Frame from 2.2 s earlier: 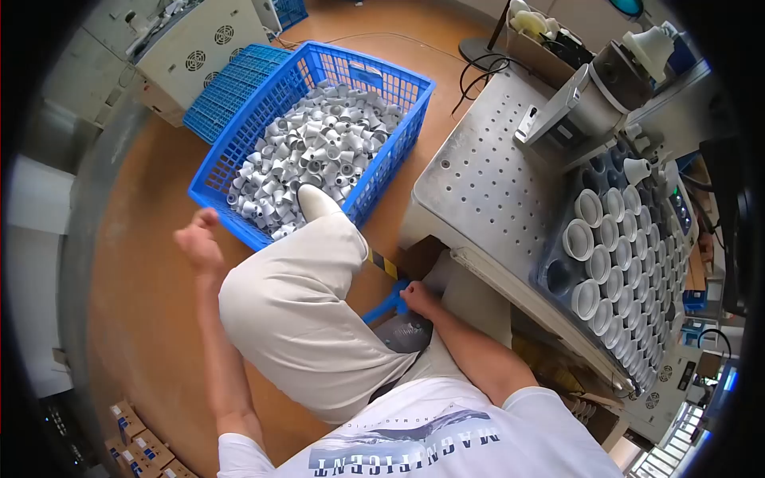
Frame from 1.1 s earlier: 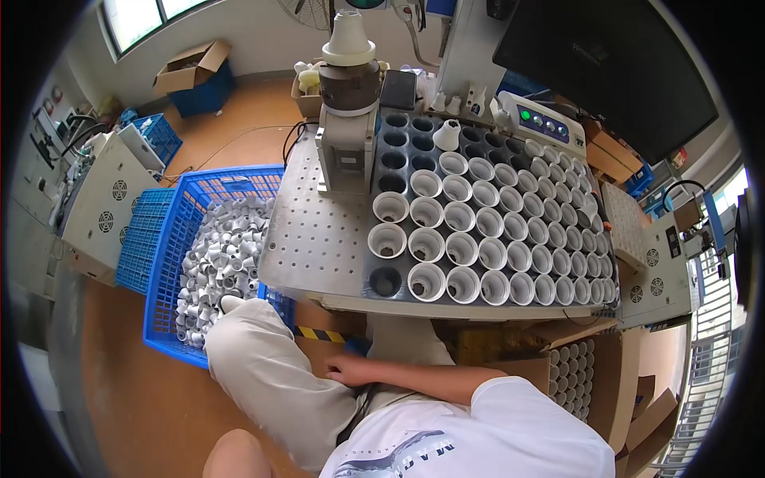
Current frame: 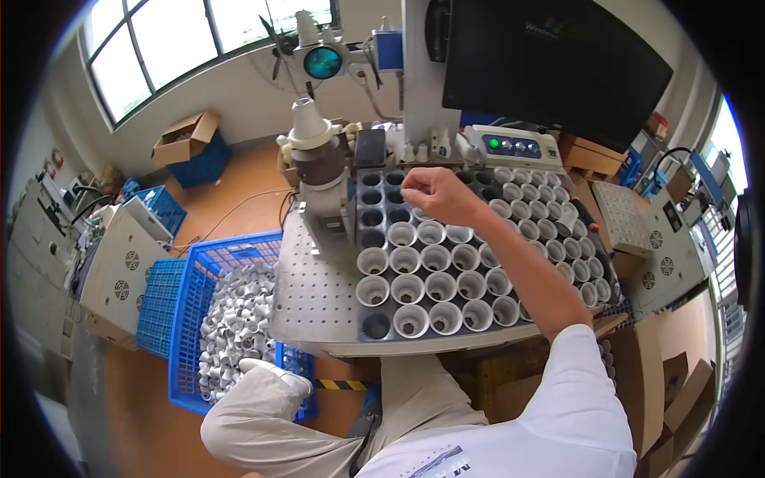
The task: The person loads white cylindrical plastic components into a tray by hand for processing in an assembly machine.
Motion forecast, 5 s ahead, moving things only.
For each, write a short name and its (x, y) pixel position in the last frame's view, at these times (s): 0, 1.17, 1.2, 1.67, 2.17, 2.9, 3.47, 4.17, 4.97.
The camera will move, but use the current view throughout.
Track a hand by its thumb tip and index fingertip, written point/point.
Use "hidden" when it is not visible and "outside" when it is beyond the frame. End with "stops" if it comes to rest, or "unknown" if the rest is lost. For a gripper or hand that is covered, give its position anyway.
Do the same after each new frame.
white plastic cone-shaped part: (307, 117) (307, 117) (307, 117) (307, 117) (307, 117) (209, 166) hidden hidden hidden
white plastic cone-shaped part: (417, 184) (417, 184) (417, 184) (417, 184) (418, 185) (309, 112) stops
white plastic cone-shaped part: (373, 262) (373, 262) (373, 262) (373, 262) (373, 262) (373, 262) (373, 262) (394, 173) (412, 182)
left hand: (224, 370)/(247, 359) (282, 332)/(302, 335) (283, 332)/(303, 335) (284, 341)/(304, 349) unknown
right hand: (407, 195)/(409, 194) (422, 220)/(423, 219) (422, 220)/(423, 218) (429, 209)/(431, 208) (416, 187)/(414, 172) (297, 112)/(304, 104) (340, 152)/(356, 132) (394, 177)/(404, 162) (407, 185)/(424, 182)

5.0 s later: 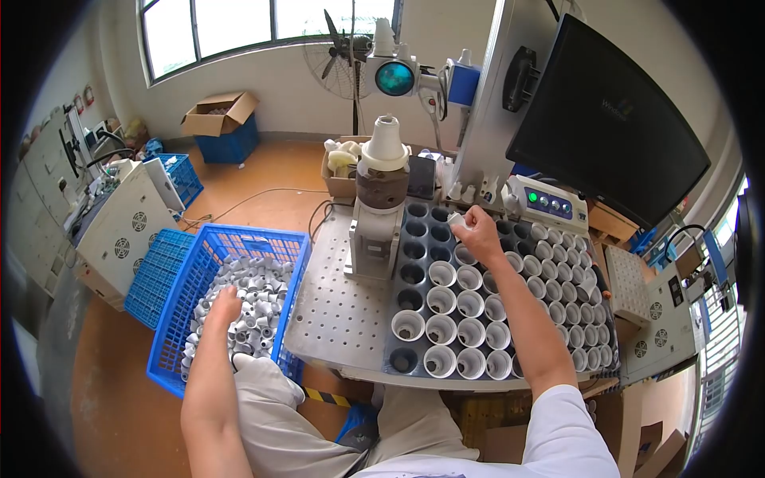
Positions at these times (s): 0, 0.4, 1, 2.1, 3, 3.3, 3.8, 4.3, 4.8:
white plastic cone-shaped part: (458, 222) (457, 222) (457, 222) (458, 156) (385, 134) stops
white plastic cone-shaped part: (465, 255) (465, 255) (465, 255) (465, 255) (465, 255) (465, 235) (449, 214) stops
left hand: (234, 300)/(233, 294) (233, 301)/(232, 295) (234, 301)/(232, 294) (351, 120)/(349, 121) (223, 301)/(224, 296) (232, 297)/(231, 288) (225, 301)/(224, 295) (235, 300)/(236, 292) (234, 301)/(235, 292)
right hand: (456, 226)/(472, 227) (455, 226)/(471, 227) (456, 226)/(472, 227) (459, 152)/(474, 165) (454, 248)/(472, 237) (460, 233)/(468, 220) (445, 224)/(462, 218) stops

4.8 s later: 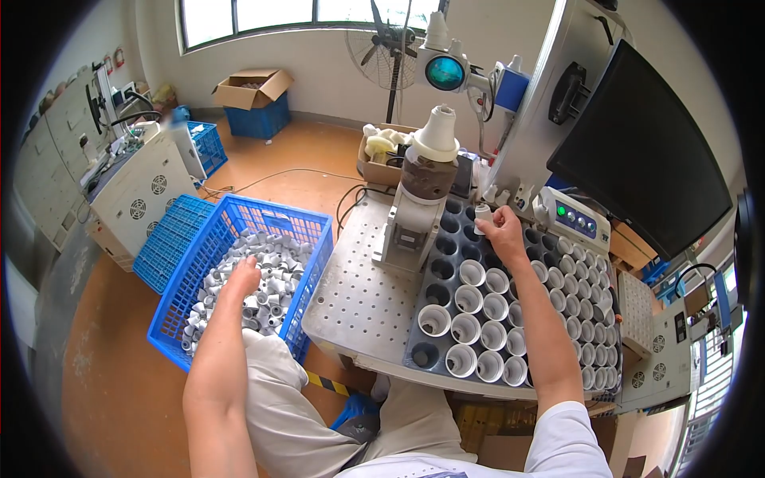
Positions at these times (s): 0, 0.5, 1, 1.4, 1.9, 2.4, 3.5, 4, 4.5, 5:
white plastic cone-shaped part: (439, 124) (439, 124) (439, 124) (439, 124) (290, 145) hidden hidden hidden hidden hidden
white plastic cone-shaped part: (483, 217) (482, 217) (483, 217) (493, 209) (441, 123) stops
white plastic cone-shaped part: (518, 265) (518, 265) (518, 265) (518, 265) (518, 265) (518, 265) (518, 265) (522, 250) (497, 231) (496, 230)
left hand: (251, 274)/(252, 266) (254, 274)/(254, 268) (272, 255)/(270, 254) (376, 111)/(382, 112) (280, 119)/(284, 135) (231, 264)/(230, 256) (254, 260)/(257, 253) (251, 260)/(254, 251) (249, 265)/(250, 257) (247, 267)/(246, 261)
right hand: (479, 223)/(495, 224) (479, 223)/(497, 226) (480, 223)/(498, 226) (491, 208)/(503, 217) (440, 126)/(458, 138) (469, 158)/(477, 168) (498, 275)/(502, 257) (515, 251)/(519, 240) (488, 236)/(504, 235) (490, 237)/(505, 237)

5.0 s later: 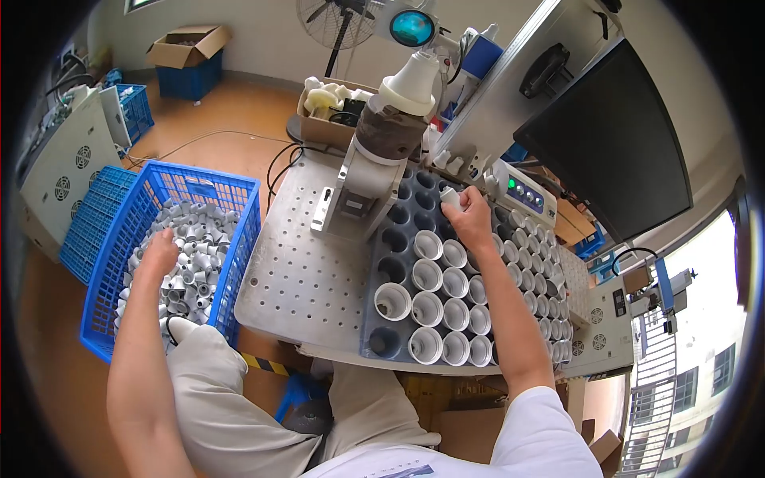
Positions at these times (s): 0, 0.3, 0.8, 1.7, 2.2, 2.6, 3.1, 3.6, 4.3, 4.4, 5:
white plastic cone-shaped part: (451, 198) (450, 197) (453, 196) (416, 73) stops
white plastic cone-shaped part: (428, 246) (428, 246) (428, 246) (428, 246) (428, 246) (427, 244) (437, 225) (426, 195) stops
left hand: (169, 246)/(168, 238) (166, 248)/(165, 241) (253, 92)/(254, 89) (138, 220)/(136, 222) (157, 237)/(154, 229) (163, 240)/(161, 231) (168, 239)/(167, 230) (160, 179)/(172, 193) unknown
right hand: (447, 206)/(463, 207) (449, 205)/(466, 206) (454, 199)/(470, 204) (412, 82)/(419, 104) (438, 247)/(447, 221) (421, 256)/(434, 228) (438, 225)/(447, 211) (433, 198)/(437, 190) stops

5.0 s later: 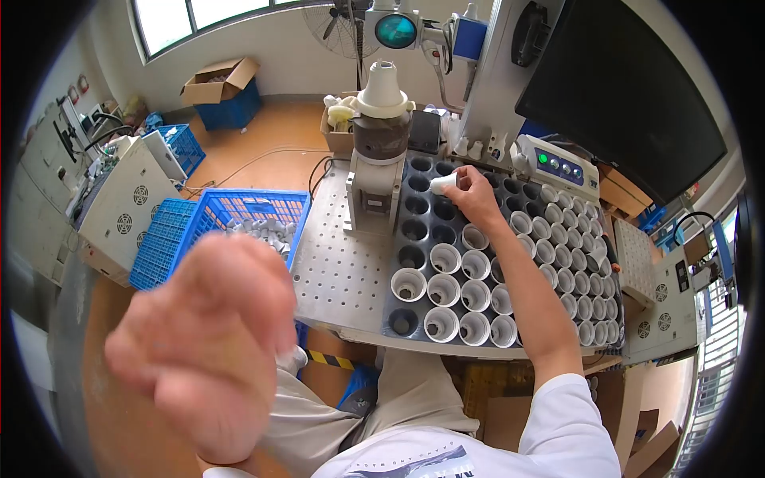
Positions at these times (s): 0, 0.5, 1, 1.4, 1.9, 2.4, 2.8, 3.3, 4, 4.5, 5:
white plastic cone-shaped part: (382, 82) (382, 82) (229, 180) hidden hidden hidden hidden hidden hidden hidden hidden
white plastic cone-shaped part: (443, 184) (481, 127) (380, 83) (384, 82) stops
white plastic cone-shaped part: (475, 237) (475, 237) (475, 237) (475, 237) (475, 237) (477, 230) (451, 176) (458, 176) (455, 178) (454, 177) (437, 68)
left hand: (203, 319)/(260, 308) (331, 49)/(335, 49) (216, 165)/(225, 175) (224, 250)/(222, 245) (241, 244)/(241, 238) (233, 246)/(233, 242) (229, 249)/(229, 244) (235, 247)/(235, 243) (233, 251)/(234, 248) (235, 231)/(238, 231) (367, 48)/(363, 43)
right hand: (447, 188)/(456, 178) (478, 120)/(494, 128) (368, 84)/(404, 98) (454, 147)/(464, 145) (489, 231)/(494, 208) (462, 241)/(469, 216) (448, 185)/(461, 174) (449, 182)/(469, 182) (449, 182)/(469, 184) (448, 182)/(470, 184) (434, 61)/(459, 84)

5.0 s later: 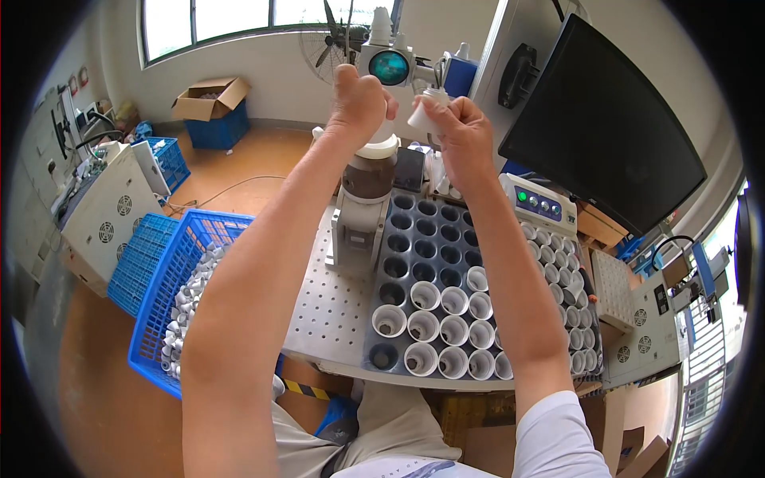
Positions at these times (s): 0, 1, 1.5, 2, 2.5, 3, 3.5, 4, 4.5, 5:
white plastic cone-shaped part: (428, 111) (375, 122) (375, 122) (375, 122) (375, 122) (375, 122) (375, 122) (375, 122) (295, 124) hidden
white plastic cone-shaped part: hidden hidden hidden hidden hidden hidden (488, 189) (485, 161) (378, 118) (375, 122)
left hand: (364, 87)/(360, 81) (202, 264)/(204, 257) (199, 267)/(202, 260) (199, 272)/(199, 271) (196, 275)/(197, 274) (195, 277)/(196, 276) (211, 229)/(214, 227) (278, 111)/(301, 115) (281, 108)/(296, 119) (194, 288)/(194, 285)
right hand: (426, 105)/(448, 129) (396, 153)/(407, 156) (452, 212)/(458, 217) (508, 233)/(509, 233) (525, 233)/(535, 216) (523, 226)/(526, 210) (497, 193)/(498, 177) (481, 168)/(501, 170) (376, 120)/(401, 133) (393, 163)/(405, 161)

